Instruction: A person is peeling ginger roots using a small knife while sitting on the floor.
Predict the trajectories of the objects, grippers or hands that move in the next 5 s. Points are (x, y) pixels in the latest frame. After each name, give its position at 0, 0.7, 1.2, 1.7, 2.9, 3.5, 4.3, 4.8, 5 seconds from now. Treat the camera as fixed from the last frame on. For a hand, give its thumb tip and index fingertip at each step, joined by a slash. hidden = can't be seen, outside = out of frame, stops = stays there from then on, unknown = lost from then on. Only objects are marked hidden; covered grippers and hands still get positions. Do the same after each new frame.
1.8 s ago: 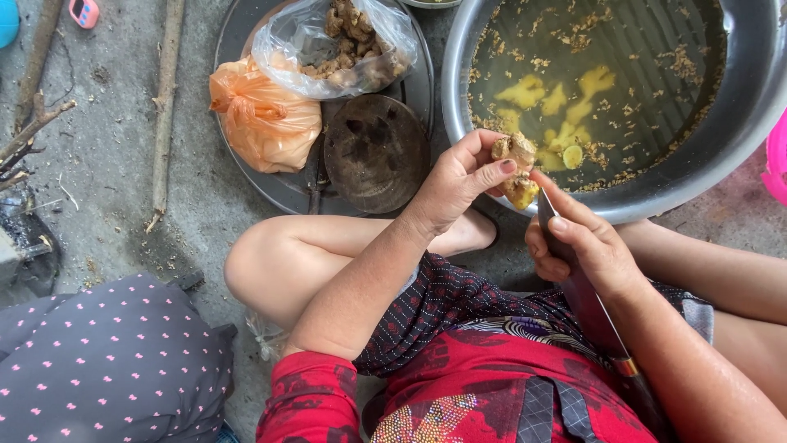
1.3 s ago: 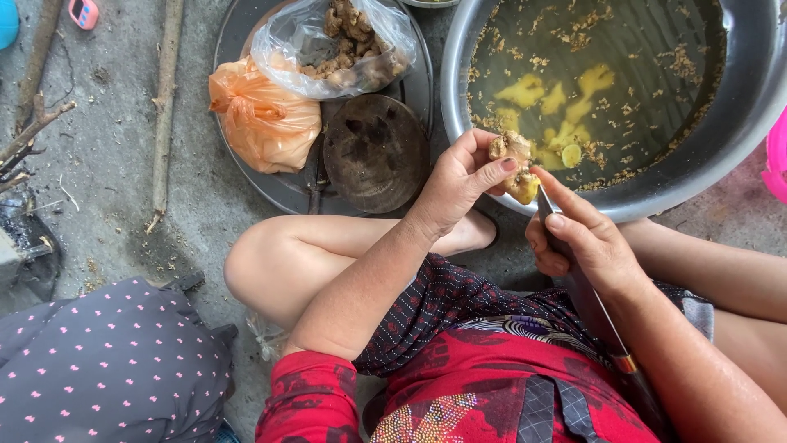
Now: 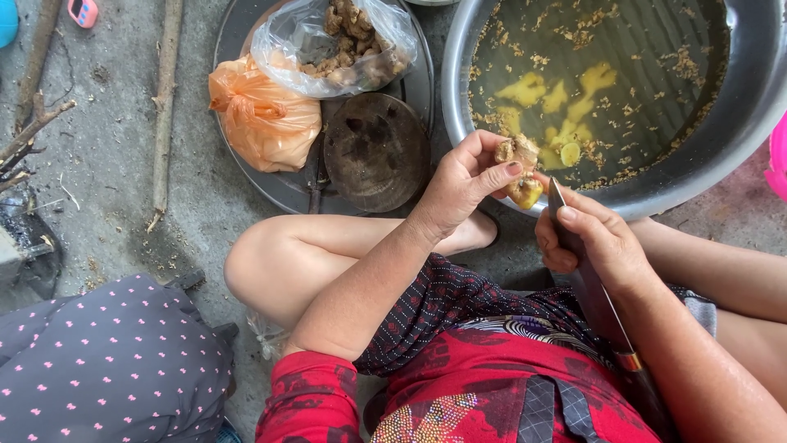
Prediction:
knobby ginger root: (521, 170) (519, 177) (509, 170) (504, 171) (523, 181) (520, 179) (512, 168) (518, 171) (516, 173)
left hand: (518, 166)/(512, 147) (534, 193)/(528, 159) (515, 182)/(513, 145) (509, 183)/(510, 152) (526, 197)/(513, 181) (524, 201)/(510, 184) (507, 191)/(512, 141) (514, 184)/(527, 149) (511, 184)/(528, 151)
right hand: (565, 213)/(544, 170) (552, 216)/(552, 157) (555, 218)/(546, 164) (556, 216)/(539, 168) (578, 204)/(550, 157) (568, 208)/(544, 155) (566, 209)/(546, 156) (537, 219)/(550, 151) (540, 217)/(542, 156)

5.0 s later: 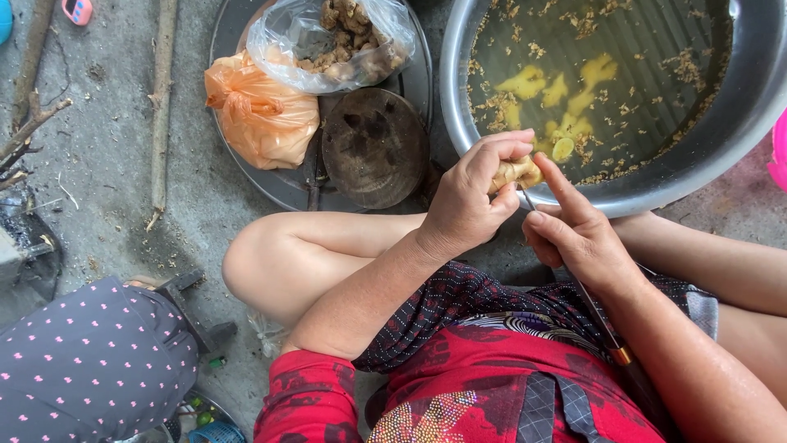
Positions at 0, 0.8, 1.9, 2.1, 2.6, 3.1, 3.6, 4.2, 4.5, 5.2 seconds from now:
knobby ginger root: (516, 172) (514, 158) hidden hidden (571, 94) (544, 158) (546, 169) (543, 170) (533, 159) (528, 155)
knife with dark handle and brass collar: (590, 304) (594, 292) (632, 204) (635, 202) (624, 238) (593, 288) (599, 303) (603, 304) (604, 303) (593, 305)
left hand: (512, 183)/(529, 150) (510, 174)/(525, 131) (563, 103)/(566, 97) (554, 100)/(552, 94) (569, 101)/(548, 92) (543, 171)/(541, 140) (549, 180)/(546, 151) (547, 182)/(547, 152) (536, 172)/(536, 128) (525, 151)/(531, 131)
right hand: (541, 217)/(544, 154) (554, 197)/(548, 150) (613, 126)/(629, 129) (613, 124)/(633, 125) (605, 131)/(623, 102) (564, 187)/(577, 134) (571, 200)/(580, 141) (571, 201)/(578, 145) (573, 202)/(572, 149) (554, 211)/(544, 165)

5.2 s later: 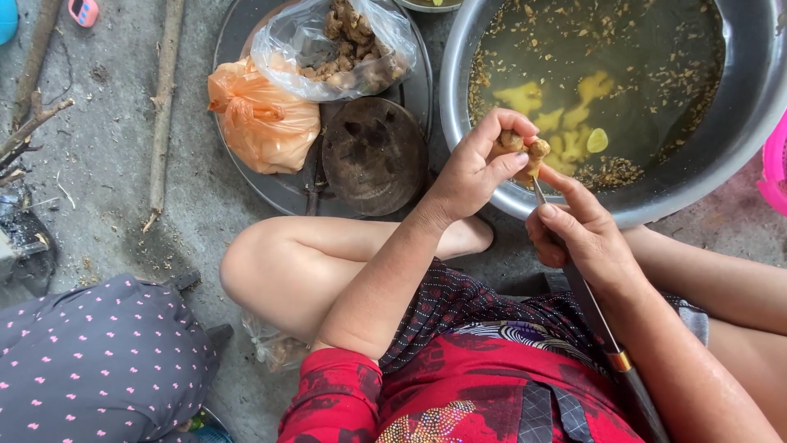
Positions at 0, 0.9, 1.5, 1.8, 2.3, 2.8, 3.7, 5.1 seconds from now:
knobby ginger root: (526, 155) (522, 163) (523, 171) (523, 177) (522, 182) (524, 177) (529, 184) (527, 184)
left hand: (524, 151)/(530, 131) (522, 155)/(533, 143) (522, 160)/(535, 146) (518, 165)/(535, 152) (523, 166)/(541, 156) (532, 161)/(547, 134) (531, 163)/(545, 148) (527, 162)/(542, 151)
right hand: (551, 210)/(541, 166) (544, 217)/(533, 179) (547, 218)/(534, 186) (547, 221)/(530, 194) (545, 219)/(532, 194) (551, 215)/(548, 172) (548, 218)/(554, 156) (547, 213)/(548, 153)

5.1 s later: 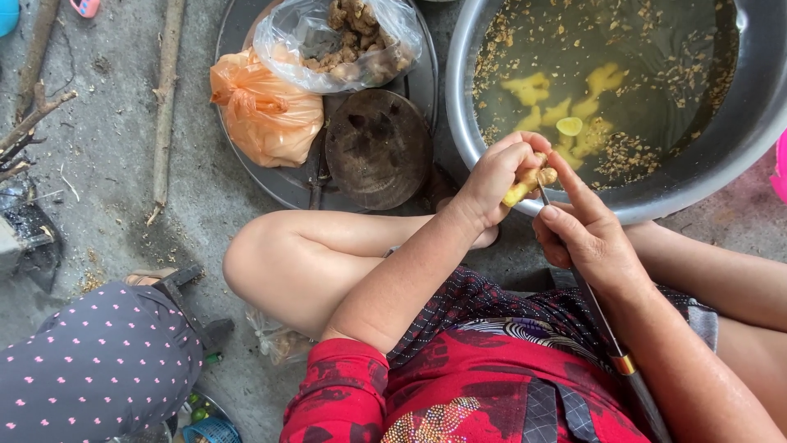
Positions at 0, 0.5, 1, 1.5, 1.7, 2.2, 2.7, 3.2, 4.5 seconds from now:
knife with dark handle and brass collar: (595, 308) (602, 308) (603, 309) (599, 305) (602, 306) (593, 308) (595, 309) (599, 309) (610, 299)
right hand: (548, 212)/(551, 151) (555, 211)/(545, 155) (552, 211)/(545, 155) (551, 211)/(547, 154) (556, 210)/(548, 155) (548, 214)/(555, 146) (554, 211)/(552, 155) (558, 213)/(550, 166) (575, 199)/(550, 159)

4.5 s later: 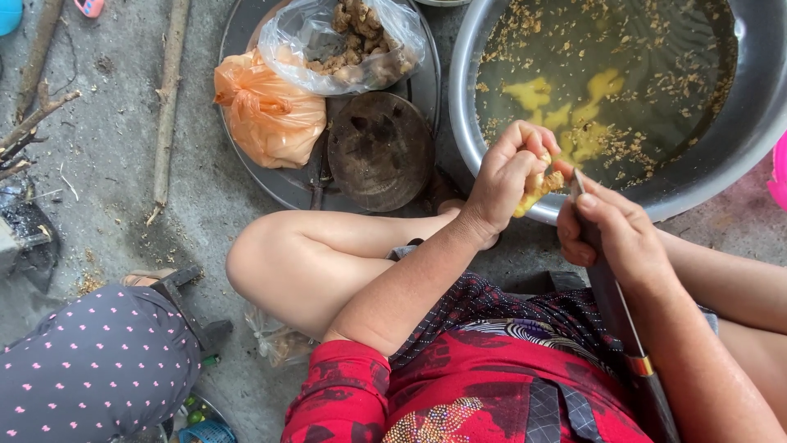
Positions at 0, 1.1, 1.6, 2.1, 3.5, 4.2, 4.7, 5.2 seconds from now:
knobby ginger root: (539, 185) (541, 180) (534, 183) (532, 185) (566, 158) stops
left hand: (535, 162)/(535, 158) (534, 162)/(531, 156) (527, 158)/(529, 151) (528, 160)/(531, 154) (545, 191)/(585, 133) (536, 188)/(579, 130) stops
right hand: (579, 203)/(554, 162) (576, 203)/(555, 158) (572, 206)/(561, 151) (570, 206)/(552, 152) (579, 198)/(596, 130) stops

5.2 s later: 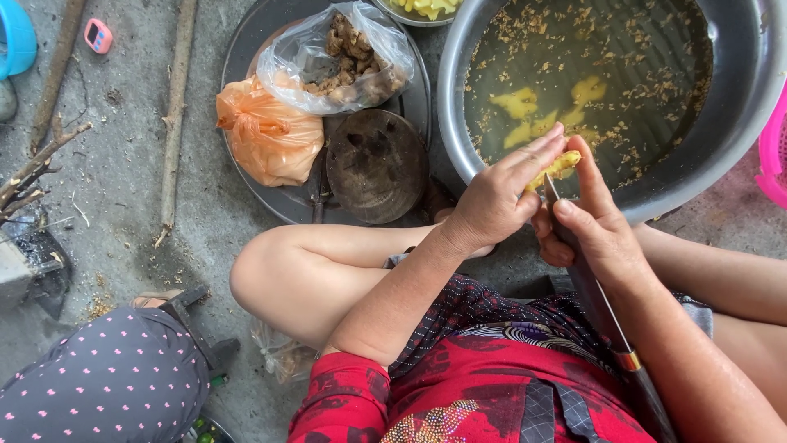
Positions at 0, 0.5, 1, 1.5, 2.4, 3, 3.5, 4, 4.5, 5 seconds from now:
left hand: (524, 194)/(561, 138) (523, 195)/(560, 138) (522, 200)/(563, 145) (530, 194)/(553, 161) (535, 197)/(551, 164) (536, 194)/(548, 164) (539, 196)/(547, 162) (536, 194)/(549, 155) (544, 194)/(549, 161) (543, 190)/(552, 163)
right hand: (562, 208)/(573, 138) (560, 209)/(574, 139) (567, 208)/(571, 142) (570, 208)/(577, 143) (573, 204)/(564, 151) (564, 207)/(564, 147) (561, 216)/(568, 145) (572, 211)/(568, 145) (578, 210)/(575, 143) (588, 203)/(567, 147)

